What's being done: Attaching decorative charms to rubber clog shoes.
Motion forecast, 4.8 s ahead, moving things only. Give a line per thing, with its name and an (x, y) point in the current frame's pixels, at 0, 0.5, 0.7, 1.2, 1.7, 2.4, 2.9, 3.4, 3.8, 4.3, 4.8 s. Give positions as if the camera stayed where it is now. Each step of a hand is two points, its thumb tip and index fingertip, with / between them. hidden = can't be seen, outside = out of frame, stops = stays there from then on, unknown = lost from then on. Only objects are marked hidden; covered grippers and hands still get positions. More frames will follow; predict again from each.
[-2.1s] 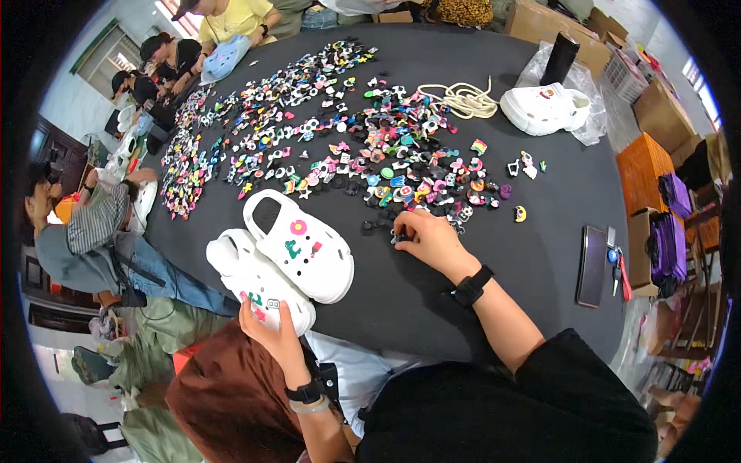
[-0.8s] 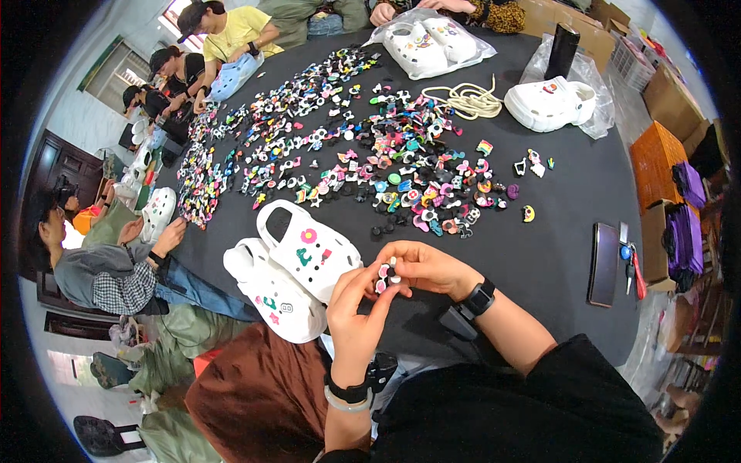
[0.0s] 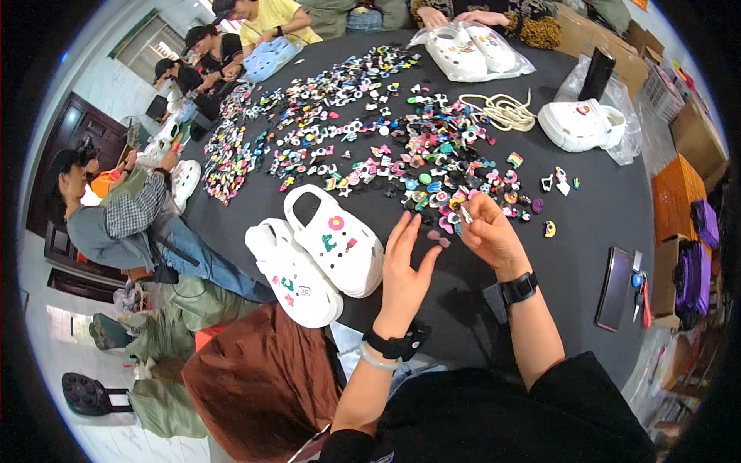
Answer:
small black and white charm: (465, 214) (382, 293) (364, 294) (339, 262) (338, 257) (331, 250) hidden hidden hidden hidden hidden
left hand: (431, 249)/(422, 225) (382, 306)/(377, 290) (364, 306)/(358, 296) (352, 301)/(342, 287) (375, 303)/(357, 281) (376, 302)/(360, 278) (376, 302)/(363, 278) (372, 305)/(362, 279) stops
right hand: (475, 223)/(469, 210) (392, 295)/(388, 280) (373, 296)/(369, 286) (347, 259)/(348, 251) (346, 256)/(349, 249) (340, 242)/(331, 218) (343, 247)/(333, 223) (343, 252)/(340, 228) (339, 257)/(338, 226) (343, 261)/(334, 231) (345, 262)/(338, 231)

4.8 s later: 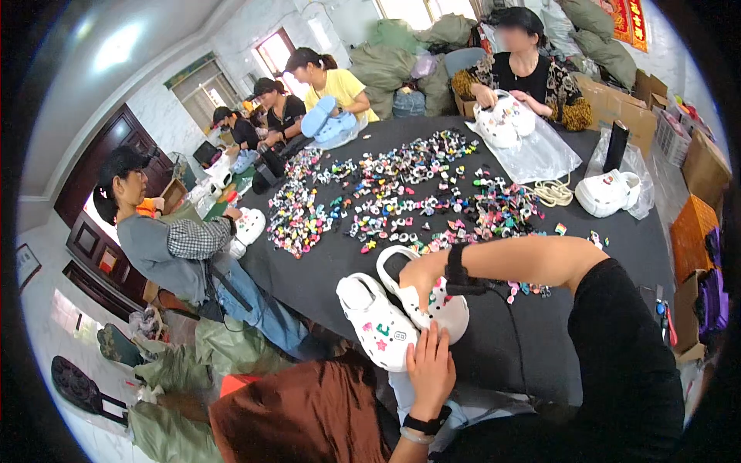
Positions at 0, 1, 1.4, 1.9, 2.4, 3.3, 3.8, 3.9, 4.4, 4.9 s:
left hand: (448, 356)/(444, 332) (449, 356)/(443, 331) (448, 357)/(442, 332) (448, 357)/(441, 332) (444, 352)/(435, 331) (416, 305)/(413, 305) (422, 330)/(421, 307) (422, 328)/(421, 305) (442, 340)/(443, 318) (404, 444)/(391, 433)
right hand: (427, 316)/(417, 291) (427, 316)/(420, 293) (431, 315)/(416, 295) (425, 315)/(415, 297) (491, 273)/(488, 270) (473, 353)/(471, 351) (476, 349)/(472, 348) (478, 348)/(474, 346) (480, 345)/(476, 343) (482, 335)/(472, 346)

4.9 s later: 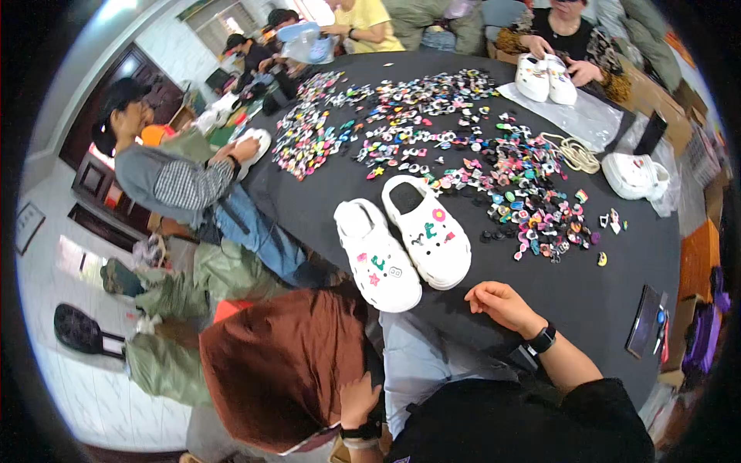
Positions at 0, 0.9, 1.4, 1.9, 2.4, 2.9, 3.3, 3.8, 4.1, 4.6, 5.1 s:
left hand: (383, 390)/(372, 375) (442, 339)/(433, 305) (466, 250)/(446, 225) (445, 257)/(424, 233) (425, 274)/(408, 244) (383, 292)/(376, 262) (369, 304)/(368, 286) (333, 265)/(335, 245) (311, 223)/(307, 195) (380, 238)/(376, 201) (389, 231)/(384, 224)
right hand: (481, 289)/(468, 298) (480, 291)/(466, 288) (479, 288)/(468, 288) (478, 290)/(466, 290) (480, 287)/(470, 287) (479, 289)/(468, 289) (477, 291)/(467, 292) (474, 293)/(463, 294) (472, 292)/(460, 292) (467, 294)/(457, 295) (464, 295)/(454, 295)

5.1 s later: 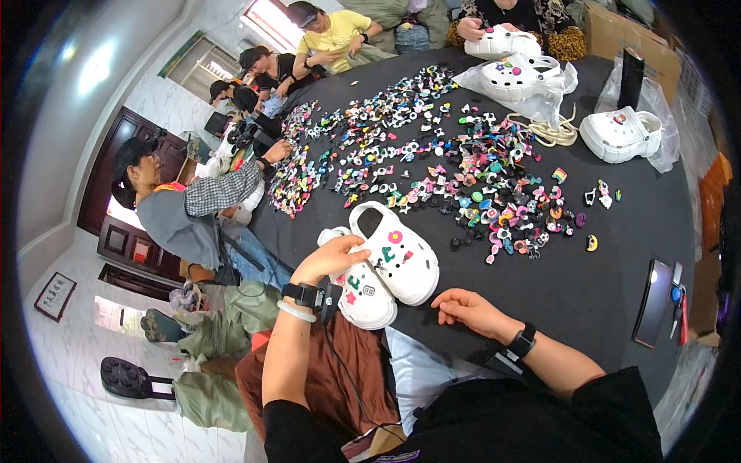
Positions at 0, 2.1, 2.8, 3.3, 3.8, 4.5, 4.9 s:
left hand: (368, 255)/(366, 247) (372, 239)/(373, 225) (346, 278)/(343, 262) (347, 274)/(338, 262) (347, 277)/(342, 265) (354, 277)/(348, 267) (354, 273)/(346, 254)

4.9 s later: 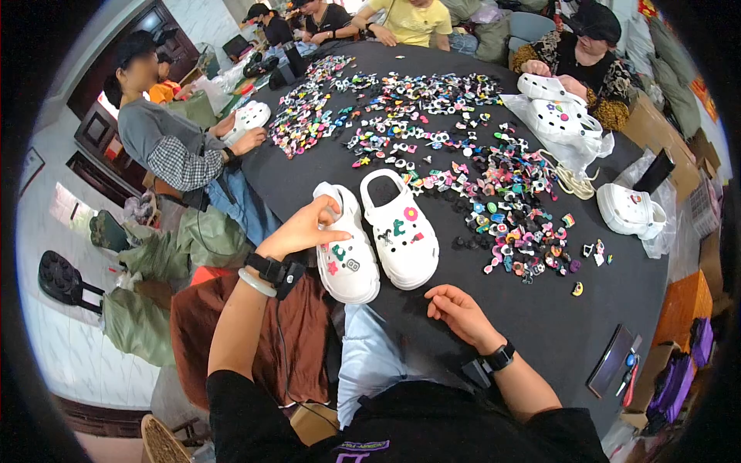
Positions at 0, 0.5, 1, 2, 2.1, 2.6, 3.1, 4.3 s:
white clog with pink flower charm: (401, 229) (401, 229) (397, 231) (312, 208) (312, 201) (320, 194) stops
white clog with pink star charm: (346, 247) (345, 249) (346, 249) (283, 174) (284, 167) (292, 165) (300, 163) (300, 163)
left hand: (346, 236)/(342, 213) (361, 228)/(368, 202) (365, 228)/(369, 221) (262, 183)/(275, 179) (264, 175)/(280, 171) (274, 172)/(286, 169) (269, 176)/(281, 172) (415, 309)/(419, 283)
right hand: (437, 298)/(426, 297) (432, 298)/(421, 297) (431, 299)/(421, 298) (434, 298)/(424, 297) (435, 299)/(425, 298) (439, 298)/(428, 297) (440, 295)/(428, 293) (514, 457)/(514, 458)

